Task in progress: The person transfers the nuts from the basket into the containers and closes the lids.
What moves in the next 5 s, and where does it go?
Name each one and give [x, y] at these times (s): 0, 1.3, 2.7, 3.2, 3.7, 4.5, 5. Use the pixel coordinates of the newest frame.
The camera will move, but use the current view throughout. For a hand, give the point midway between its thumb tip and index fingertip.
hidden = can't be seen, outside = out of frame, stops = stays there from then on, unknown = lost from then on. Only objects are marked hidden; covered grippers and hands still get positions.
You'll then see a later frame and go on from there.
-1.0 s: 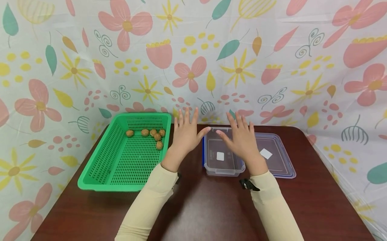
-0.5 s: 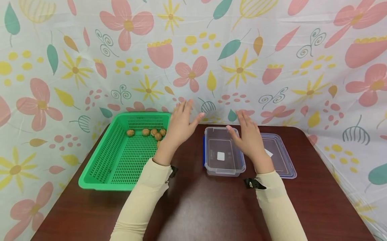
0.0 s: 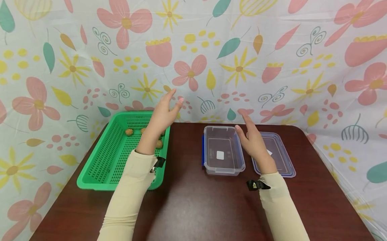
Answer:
brown walnut: [129, 132] hidden [129, 131] [132, 131] [137, 132] [137, 129] [136, 123]
left hand: [186, 94] [154, 111] [134, 125] [137, 130] [143, 131] [141, 128] [140, 123]
right hand: [245, 120] [250, 134] [246, 142] stops

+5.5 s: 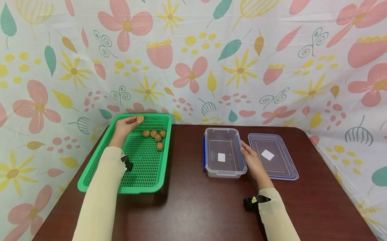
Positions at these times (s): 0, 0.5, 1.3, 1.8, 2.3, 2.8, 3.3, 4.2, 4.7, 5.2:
brown walnut: [140, 119] [151, 108] [175, 99] [194, 104] [211, 116] [224, 132] [232, 145] [237, 166] [237, 168] [236, 170]
left hand: [145, 119] [156, 108] [181, 99] [199, 105] [217, 116] [230, 132] [237, 145] [243, 165] [242, 167] [241, 160]

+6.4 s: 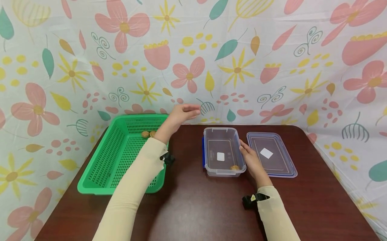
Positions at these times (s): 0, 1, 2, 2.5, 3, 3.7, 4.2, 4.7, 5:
brown walnut: [157, 138] [157, 138] [157, 138] [158, 140] [158, 140] [157, 132] [161, 119] [171, 112] [180, 107]
left hand: [206, 110] [168, 113] [162, 135] [162, 124] [163, 127] [162, 129] [164, 118] [175, 110] [184, 105]

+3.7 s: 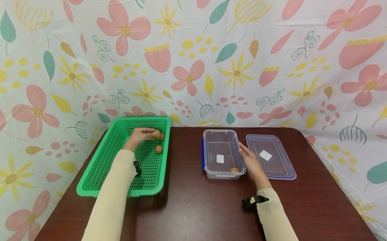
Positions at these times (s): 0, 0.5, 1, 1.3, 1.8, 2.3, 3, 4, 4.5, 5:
brown walnut: [157, 134] [161, 121] [171, 114] [180, 109] [202, 111] [220, 124] [231, 144] [235, 161] [233, 164] [233, 164]
left hand: [162, 131] [164, 120] [174, 112] [183, 108] [205, 109] [224, 122] [234, 142] [240, 158] [239, 157] [236, 143]

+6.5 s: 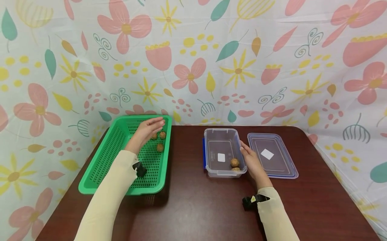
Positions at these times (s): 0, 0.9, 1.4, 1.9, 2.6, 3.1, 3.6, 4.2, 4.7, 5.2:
brown walnut: [160, 147] [160, 147] [160, 148] [162, 140] [164, 126] [179, 116] [195, 115] [212, 121] [226, 133] [233, 144]
left hand: [169, 120] [166, 142] [166, 135] unknown

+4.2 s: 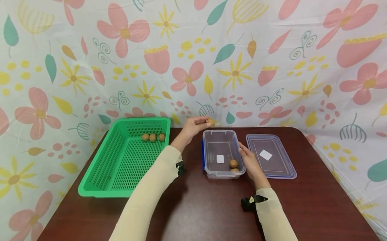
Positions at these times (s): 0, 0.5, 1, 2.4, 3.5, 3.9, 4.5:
brown walnut: [210, 123] [224, 134] [231, 145] [232, 156] stops
left hand: [216, 121] [230, 133] [237, 143] [238, 152] [232, 123] [214, 104] [173, 96]

